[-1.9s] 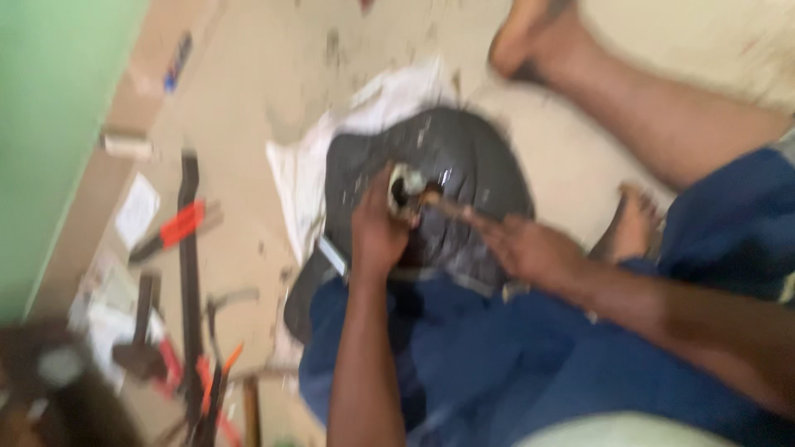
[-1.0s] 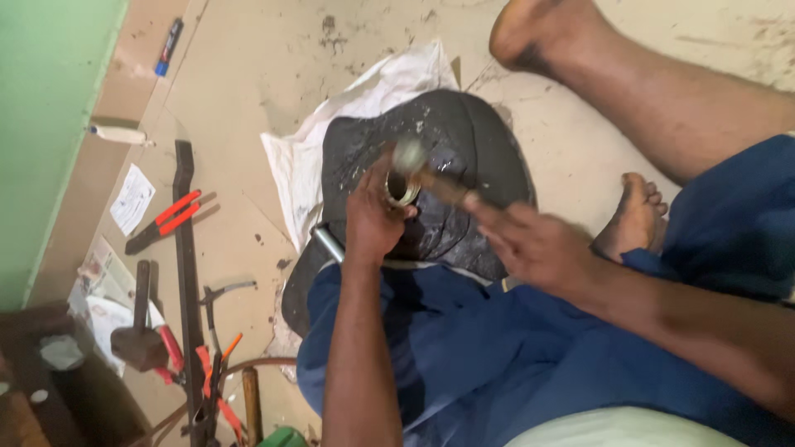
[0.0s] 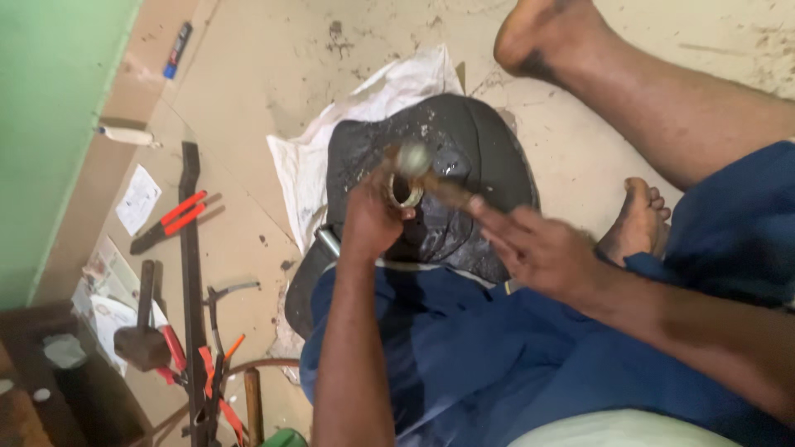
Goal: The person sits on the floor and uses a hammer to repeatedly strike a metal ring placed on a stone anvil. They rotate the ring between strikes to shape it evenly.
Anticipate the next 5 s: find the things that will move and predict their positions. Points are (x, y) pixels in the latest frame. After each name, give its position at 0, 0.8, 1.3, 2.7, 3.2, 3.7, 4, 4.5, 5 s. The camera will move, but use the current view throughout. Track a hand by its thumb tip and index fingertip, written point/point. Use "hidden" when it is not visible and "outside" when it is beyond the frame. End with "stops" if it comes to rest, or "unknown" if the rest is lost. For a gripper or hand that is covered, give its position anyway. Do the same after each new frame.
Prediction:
silver metal ring: (404, 189) (398, 201) (410, 178) (417, 236) (396, 391) outside outside outside (484, 416)
ball-peen hammer with wooden handle: (465, 201) (460, 221) (468, 187) (522, 274) (482, 323) (487, 302) stops
left hand: (412, 221)/(392, 169) (418, 207)/(378, 156) (420, 220)/(393, 156) (427, 264)/(403, 217) (358, 434)/(395, 322) outside/(411, 390) outside/(434, 423) outside/(443, 408) outside/(448, 365)
right hand: (486, 238)/(480, 223) (491, 245)/(464, 206) (490, 249)/(473, 206) (536, 333)/(520, 281) (436, 418)/(412, 366) outside/(482, 413) outside/(488, 420) outside/(439, 427) (511, 446)/(476, 366)

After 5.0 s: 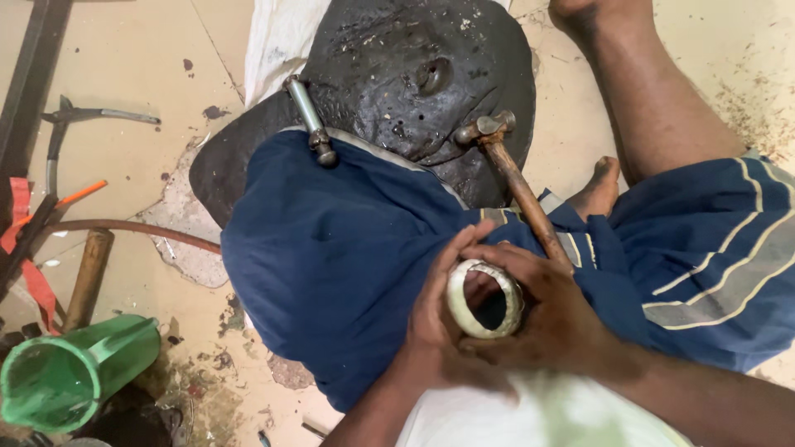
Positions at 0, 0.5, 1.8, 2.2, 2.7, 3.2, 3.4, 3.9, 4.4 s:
silver metal ring: (484, 299) (467, 265) (475, 327) (463, 319) (488, 320) (493, 302) (494, 301) (490, 301) (475, 299)
left hand: (513, 400)/(468, 232) (472, 275)/(452, 216) (454, 361)/(463, 273) (430, 335)/(447, 265) (459, 350)/(443, 264) (464, 322)/(457, 287) (471, 329)/(460, 295) (469, 311)/(471, 307) (491, 346)/(455, 262)
right hand: (477, 345)/(477, 253) (460, 301)/(464, 212) (513, 318)/(511, 295) (505, 358)/(498, 309) (529, 370)/(519, 283) (532, 302)/(508, 282) (537, 287)/(511, 280) (525, 292)/(499, 266) (520, 297)/(490, 268)

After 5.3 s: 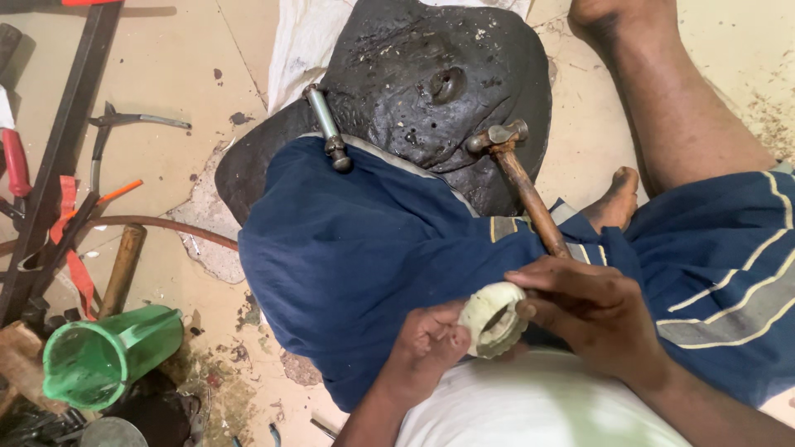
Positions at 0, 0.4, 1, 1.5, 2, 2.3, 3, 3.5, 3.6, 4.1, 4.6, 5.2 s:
silver metal ring: (494, 319) (493, 304) (488, 285) (487, 288) (490, 331) (493, 339) (490, 345) (492, 349) (483, 350) (441, 318) (329, 97) (339, 84)
ball-peen hammer with wooden handle: (528, 191) (528, 191) (528, 191) (528, 191) (528, 191) (528, 191) (528, 191) (528, 191) (528, 191) (528, 191) (520, 241) outside
left hand: (477, 328)/(498, 312) (498, 354)/(470, 254) (490, 326)/(467, 248) (496, 333)/(463, 240) (511, 398)/(470, 282) (508, 403)/(474, 280) (424, 389)/(473, 276) (443, 399)/(471, 278) (438, 403)/(459, 275) (391, 295)/(433, 247) (275, 50)/(332, 45) (339, 60)/(337, 44)
right hand: (523, 309)/(514, 279) (525, 290)/(516, 274) (526, 264)/(510, 259) (529, 271)/(508, 261) (539, 310)/(512, 294) (539, 321)/(515, 306) (544, 346)/(524, 312) (543, 348)/(527, 312) (540, 354)/(527, 308) (535, 340)/(523, 290) (504, 220)/(491, 227) outside

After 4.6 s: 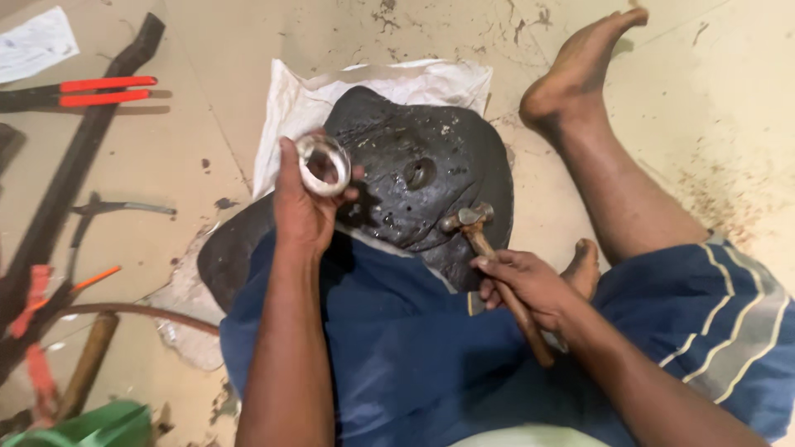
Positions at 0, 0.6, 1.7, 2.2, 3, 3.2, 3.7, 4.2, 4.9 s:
silver metal ring: (323, 165) (328, 148) (407, 122) (408, 121) (416, 118) (417, 119) (437, 114) (436, 127) (444, 111)
ball-peen hammer with wooden handle: (499, 277) (750, 49) (468, 162) (454, 157) (459, 164) (458, 162) (474, 164) (471, 173) (488, 156)
left hand: (276, 131)/(323, 120) (328, 130)/(324, 114) (410, 124)/(411, 94) (411, 106)/(416, 96) (395, 83)/(423, 103) (391, 76)/(428, 95) (417, 74)/(442, 99) (415, 80)/(444, 101) (421, 88)/(437, 111)
right hand: (484, 259)/(473, 264) (551, 50)/(605, 17) (471, 183)/(474, 145) (457, 179)/(457, 140) (464, 184)/(464, 152) (464, 190)/(464, 158) (480, 191)/(486, 153) (475, 209)/(477, 171) (490, 198)/(492, 171)

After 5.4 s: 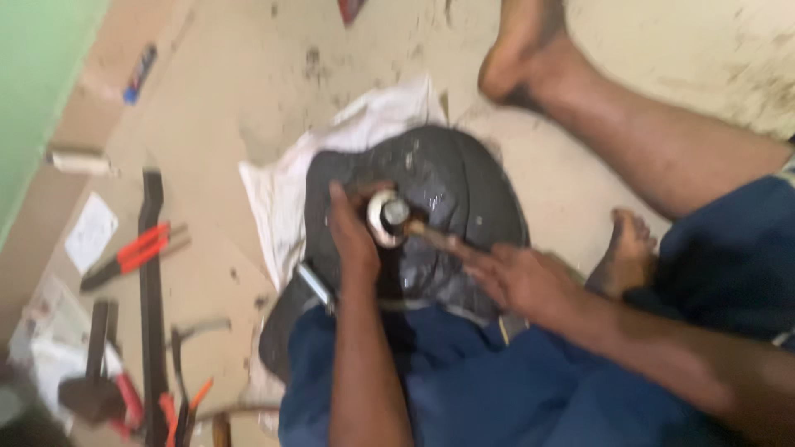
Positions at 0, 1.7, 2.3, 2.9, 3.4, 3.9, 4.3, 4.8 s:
silver metal ring: (386, 219) outside hidden hidden hidden (384, 214) stops
ball-peen hammer with wooden handle: (447, 243) hidden (475, 247) (532, 186) (529, 193) (471, 221) (447, 235) (449, 243)
left hand: (336, 171)/(393, 170) outside (349, 234)/(360, 226) (403, 240)/(399, 196) (387, 232)/(394, 214) (362, 175)/(376, 162) (346, 171)/(369, 146) (328, 170)/(386, 172)

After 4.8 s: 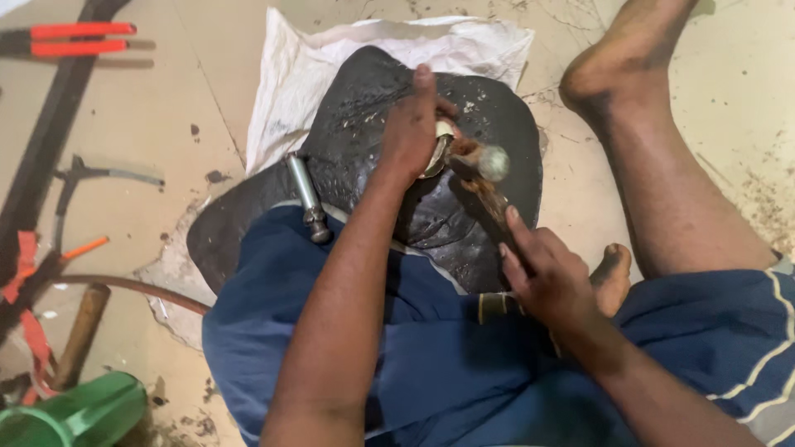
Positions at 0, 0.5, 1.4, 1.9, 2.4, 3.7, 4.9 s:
silver metal ring: (436, 148) (447, 131) (442, 148) (446, 142) (457, 144) (467, 156) (467, 158)
ball-peen hammer with wooden handle: (503, 214) (484, 194) (534, 216) (507, 199) (539, 209) (552, 211) (548, 205)
left hand: (418, 71)/(452, 113) (419, 60)/(457, 86) (410, 91)/(435, 73) (424, 79)/(456, 91) (426, 118)/(447, 120) (443, 124)/(457, 122) (452, 129)/(464, 119)
right hand: (500, 248)/(509, 205) (493, 231)/(493, 194) (513, 246)/(525, 214) (516, 248)/(528, 204) (517, 257)/(536, 216) (539, 261)/(548, 240) (540, 262)/(551, 227)

